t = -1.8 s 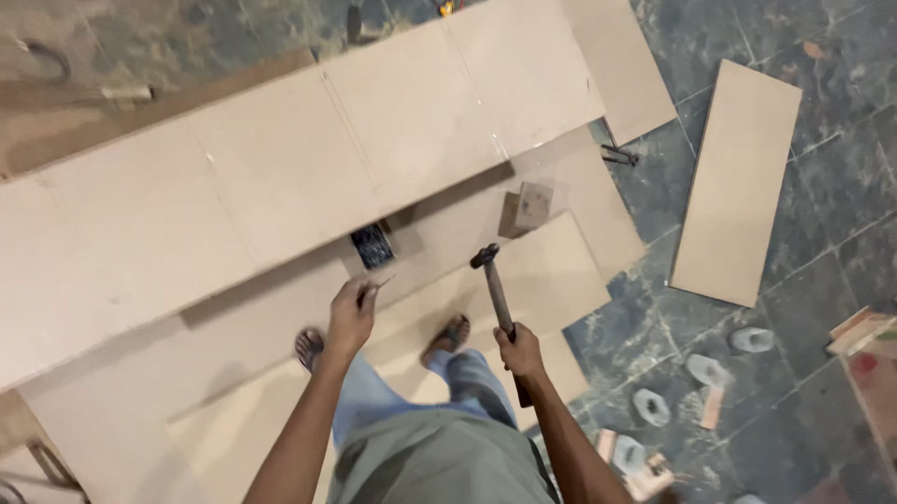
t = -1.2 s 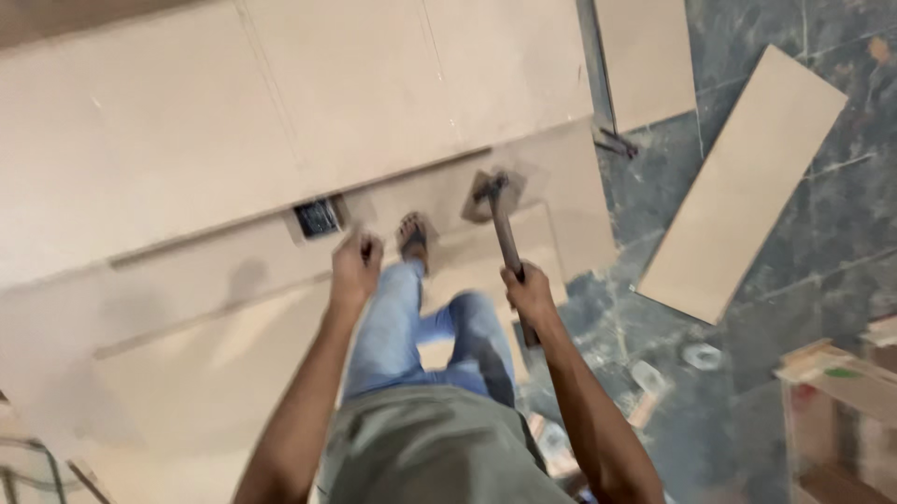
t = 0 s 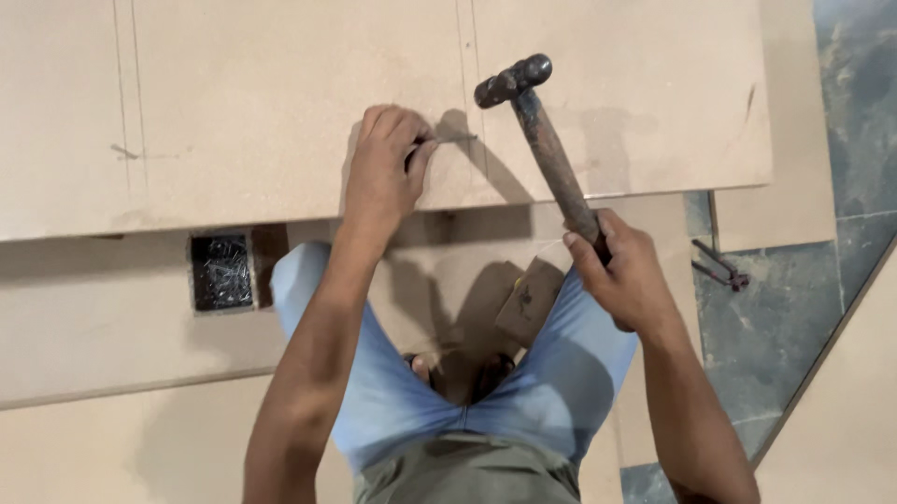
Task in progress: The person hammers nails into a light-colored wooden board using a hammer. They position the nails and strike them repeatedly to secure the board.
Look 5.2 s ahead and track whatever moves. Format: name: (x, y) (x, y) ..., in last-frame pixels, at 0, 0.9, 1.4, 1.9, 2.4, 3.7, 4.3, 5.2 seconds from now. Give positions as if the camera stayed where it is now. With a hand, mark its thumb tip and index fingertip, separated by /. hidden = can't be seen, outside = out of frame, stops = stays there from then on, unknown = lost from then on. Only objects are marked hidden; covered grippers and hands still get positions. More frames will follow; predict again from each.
ball-peen hammer with wooden handle: (555, 168) (617, 140) (588, 132) (721, 137) (638, 161) (625, 146) (591, 11) outside
long steel nail: (454, 139) (453, 140) (455, 144) (449, 127) (451, 121) (447, 118) outside outside
left hand: (432, 147)/(428, 137) (434, 146)/(429, 137) (432, 148)/(428, 139) (429, 139)/(423, 131) (428, 137)/(422, 131) (423, 132)/(419, 125) outside outside
right hand: (569, 237)/(576, 238) (620, 244)/(637, 233) (613, 227)/(639, 222) (662, 236)/(664, 233) (645, 229)/(667, 211) (771, 279)/(780, 279) (609, 60)/(616, 59) outside

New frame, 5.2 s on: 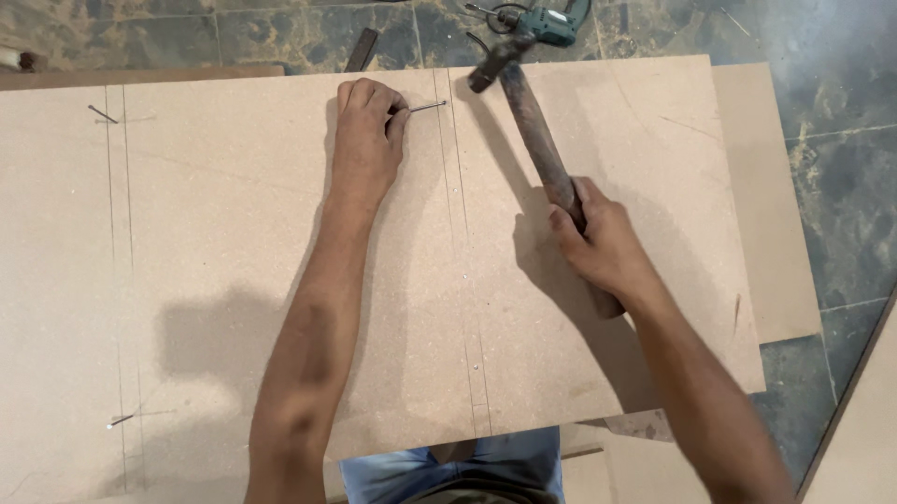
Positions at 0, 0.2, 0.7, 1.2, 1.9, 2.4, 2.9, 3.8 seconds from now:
ball-peen hammer with wooden handle: (547, 161) (521, 130) (651, 72) (619, 155) (540, 230) (611, 189) (614, 229) (676, 304)
long steel nail: (425, 106) (428, 102) (426, 104) (422, 110) (437, 194) (434, 193) (434, 203) (442, 281)
left hand: (405, 112)/(401, 102) (407, 112)/(403, 102) (408, 112)/(403, 103) (401, 125)/(400, 119) (418, 199)/(412, 191) (415, 199)/(411, 194) (413, 211)/(406, 206) (423, 286)/(418, 280)
right hand: (549, 208)/(552, 199) (553, 204)/(565, 196) (596, 168)/(613, 156) (607, 220)/(616, 221) (564, 300)/(580, 293) (585, 297)/(604, 285) (604, 310)/(612, 310) (631, 422)/(643, 405)

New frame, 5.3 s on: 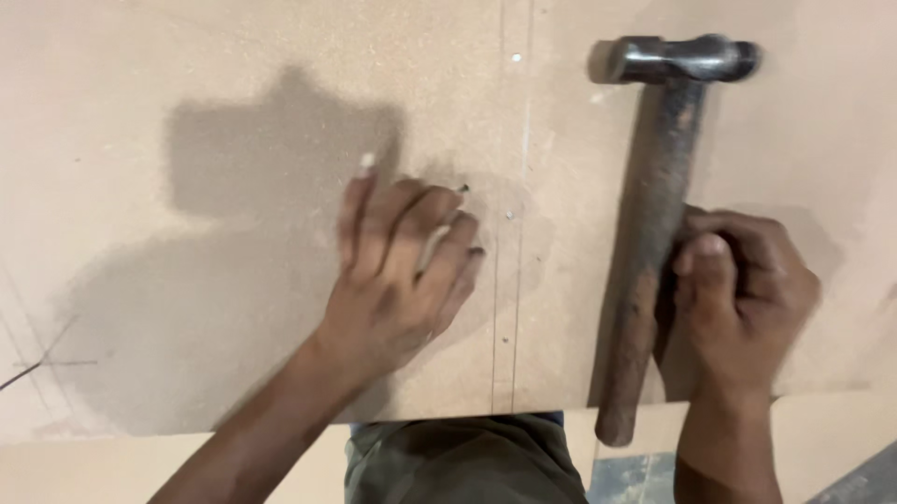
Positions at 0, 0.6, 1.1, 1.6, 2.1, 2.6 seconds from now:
long steel nail: (457, 195) (448, 197) (467, 344) (429, 429) (396, 442) outside
left hand: (479, 255)/(462, 219) (430, 214)/(418, 205) (444, 267)/(436, 250) (423, 335)/(408, 320) (426, 346)/(399, 317) outside
right hand: (707, 229)/(694, 225) (706, 234)/(695, 226) (727, 257)/(706, 251) (713, 278)/(706, 269) (702, 260)/(692, 248) outside

